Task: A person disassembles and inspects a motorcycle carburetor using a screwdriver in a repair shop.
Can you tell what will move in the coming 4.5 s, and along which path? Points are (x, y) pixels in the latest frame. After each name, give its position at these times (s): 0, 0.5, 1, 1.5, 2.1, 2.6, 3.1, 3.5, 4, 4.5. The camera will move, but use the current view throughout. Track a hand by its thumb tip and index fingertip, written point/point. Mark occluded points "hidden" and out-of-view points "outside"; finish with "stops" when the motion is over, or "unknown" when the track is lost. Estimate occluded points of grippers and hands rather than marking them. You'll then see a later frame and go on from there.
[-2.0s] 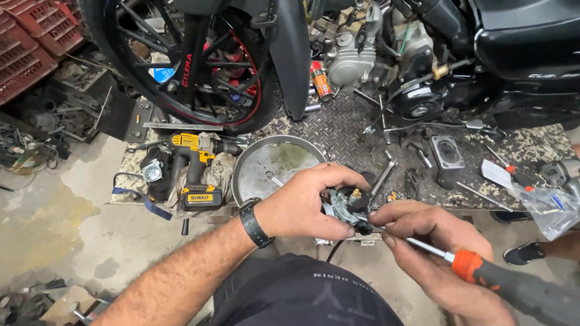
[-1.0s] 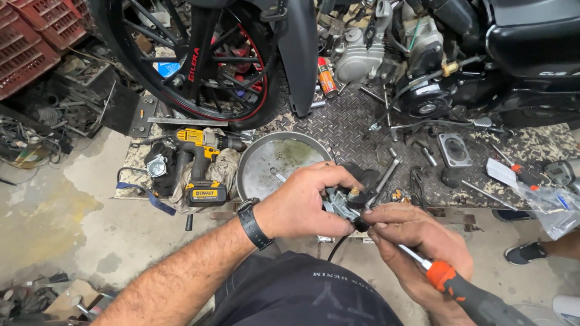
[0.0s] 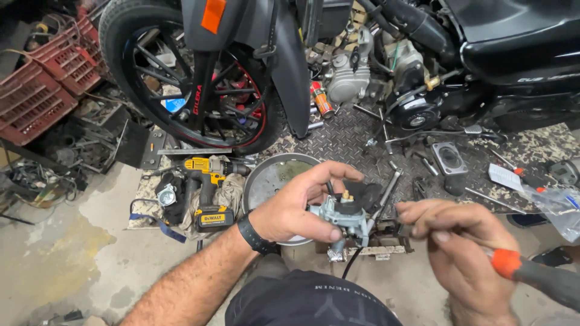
silver carburetor with black float: (344, 217) (361, 210) (369, 207) (373, 207) (388, 231) (388, 214) (354, 204) (354, 207) (363, 216) (365, 223)
large orange and black screwdriver: (509, 264) (442, 268) (453, 267) (462, 269) (456, 267) (455, 277) (464, 276) (564, 273) (524, 249) (513, 271)
left hand: (335, 237)/(358, 178) (357, 232)/(378, 161) (366, 232)/(391, 154) (374, 239)/(391, 158) (385, 258)/(396, 198) (375, 219)/(372, 185) (346, 208)/(348, 176) (345, 204)/(347, 186) (354, 209)/(355, 194) (359, 199)/(361, 196)
right hand: (437, 238)/(437, 222) (389, 238)/(395, 189) (400, 234)/(412, 187) (412, 235)/(414, 210) (409, 258)/(400, 193) (393, 249)/(412, 214) (399, 265)/(406, 225) (555, 281)/(536, 236) (488, 246)/(495, 227) (473, 264)/(485, 252)

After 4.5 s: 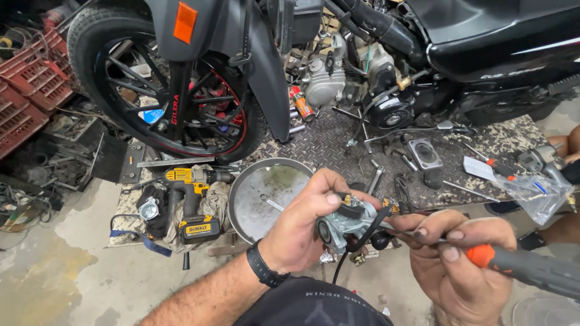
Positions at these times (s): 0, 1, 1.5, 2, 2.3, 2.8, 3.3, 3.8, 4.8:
silver carburetor with black float: (346, 222) (342, 221) (338, 218) (334, 212) (338, 198) (372, 184) (374, 196) (370, 200) (379, 199)
large orange and black screwdriver: (483, 256) (468, 277) (464, 278) (510, 266) (490, 230) (436, 224) (440, 222) (436, 215) (545, 246)
left hand: (339, 199)/(341, 197) (335, 209)/(333, 198) (332, 205)/(331, 197) (319, 200)/(334, 179) (333, 219)/(340, 164) (381, 208)/(367, 160) (377, 228)/(352, 151) (384, 232)/(383, 178) (400, 234)/(388, 171)
right hand: (448, 253)/(457, 241) (434, 263)/(448, 257) (427, 261)/(444, 259) (463, 258)/(479, 244) (457, 233)/(474, 215) (394, 209)/(401, 179) (404, 204)/(397, 179) (400, 202)/(400, 185) (493, 234)/(506, 223)

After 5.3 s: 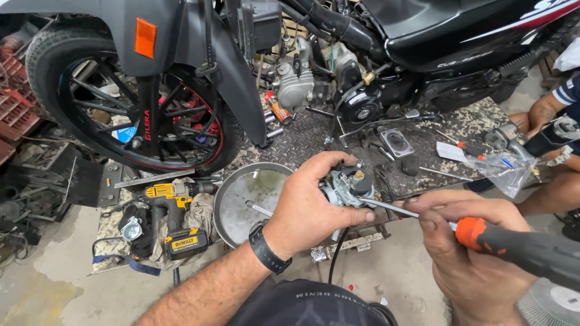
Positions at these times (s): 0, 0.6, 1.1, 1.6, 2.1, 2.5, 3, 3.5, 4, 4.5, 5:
silver carburetor with black float: (347, 188) (345, 188) (346, 186) (357, 193) (363, 196) (363, 193) (364, 194) (367, 199) (332, 259) (333, 293) (335, 296)
large orange and black screwdriver: (473, 233) (457, 253) (454, 258) (455, 232) (436, 230) (437, 228) (438, 229) (444, 232) (467, 265) (481, 305) (452, 285)
left hand: (372, 217)/(353, 163) (368, 216)/(348, 165) (367, 218)/(351, 163) (371, 225)/(363, 152) (375, 231)/(365, 147) (375, 228)/(366, 146) (376, 229)/(367, 147) (379, 238)/(371, 150) (329, 276)/(336, 243) (334, 315)/(350, 277) (340, 319)/(351, 283)
right hand: (429, 210)/(444, 215) (420, 227)/(435, 230) (425, 240)/(437, 234) (408, 205)/(417, 193) (396, 211)/(393, 180) (396, 210)/(396, 177) (398, 212)/(403, 179) (402, 214)/(413, 185) (432, 253)/(415, 238) (432, 300)/(427, 286) (396, 295)/(394, 283)

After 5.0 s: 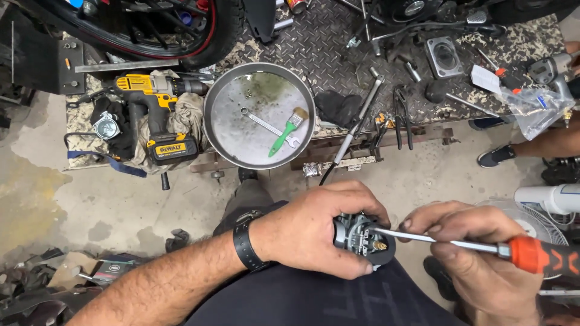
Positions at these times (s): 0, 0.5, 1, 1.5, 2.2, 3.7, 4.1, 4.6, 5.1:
silver carburetor with black float: (362, 240) (363, 241) (364, 242) (369, 239) (364, 196) (517, 119) (522, 131) (527, 135) (519, 128)
large orange and black screwdriver: (528, 254) (513, 235) (509, 236) (509, 229) (477, 222) outside outside outside (567, 226)
left hand: (365, 266)/(384, 227) (366, 269)/(382, 227) (367, 271)/(384, 228) (373, 268)/(389, 225) (366, 223)/(373, 164) (526, 159)/(532, 34) (533, 180)/(553, 41) (538, 192)/(570, 34) (535, 193)/outside
right hand: (441, 249)/(441, 237) (435, 246)/(431, 238) (431, 249)/(425, 246) (428, 247)/(425, 240) (435, 211)/(437, 203) (502, 171)/outside (502, 183)/outside (503, 186)/(578, 130) (495, 180)/(572, 97)

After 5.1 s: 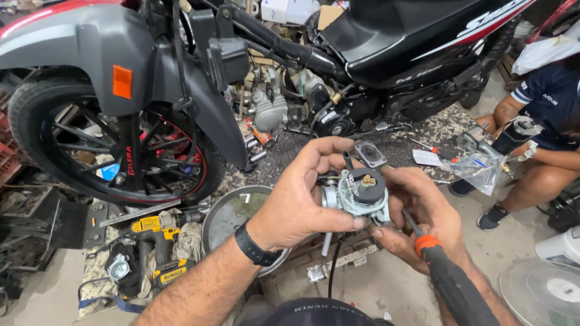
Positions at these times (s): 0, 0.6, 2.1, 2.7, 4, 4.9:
silver carburetor with black float: (360, 194) (364, 214) (359, 208) (357, 207) (355, 212) (354, 202)
large orange and black screwdriver: (428, 246) (442, 265) (421, 254) (418, 258) (427, 280) (436, 261)
left hand: (361, 225)/(350, 146) (366, 231)/(364, 175) (368, 224)/(359, 174) (365, 226)/(356, 174) (356, 225)/(350, 174) (357, 228)/(338, 154)
right hand: (377, 228)/(390, 171) (382, 248)/(399, 192) (365, 236)/(379, 196) (362, 231)/(378, 195) (375, 263)/(384, 218) (388, 240)/(399, 193)

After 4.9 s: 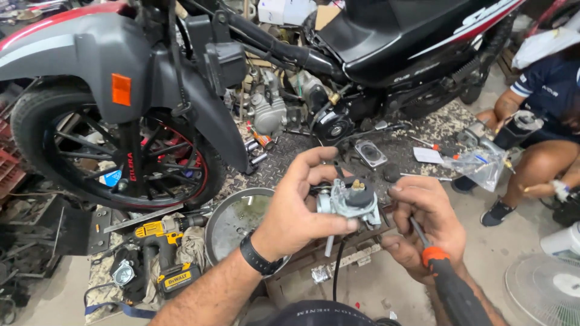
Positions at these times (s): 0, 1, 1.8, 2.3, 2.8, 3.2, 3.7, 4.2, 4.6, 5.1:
silver carburetor with black float: (352, 201) (349, 196) (351, 201) (303, 207) (249, 257) (212, 270) (189, 307) (228, 312) (225, 315) outside
large orange and black screwdriver: (435, 257) (421, 243) (423, 253) (407, 259) (375, 284) (331, 204) (323, 198) stops
left hand: (355, 227)/(334, 154) (346, 218)/(332, 157) (349, 231)/(337, 155) (304, 230)/(295, 171) (250, 264)/(237, 241) (222, 280)/(197, 253) (199, 319)/(179, 305) outside/(221, 304) outside/(220, 306) outside/(205, 323)
right hand: (387, 238)/(396, 191) (370, 225)/(379, 179) (369, 235)/(382, 186) (380, 243)/(380, 218) (369, 288)/(374, 294) (332, 214)/(334, 210) (324, 228)/(322, 221) (389, 275)/(364, 262) (373, 311)/(379, 305) (316, 289)/(318, 291)

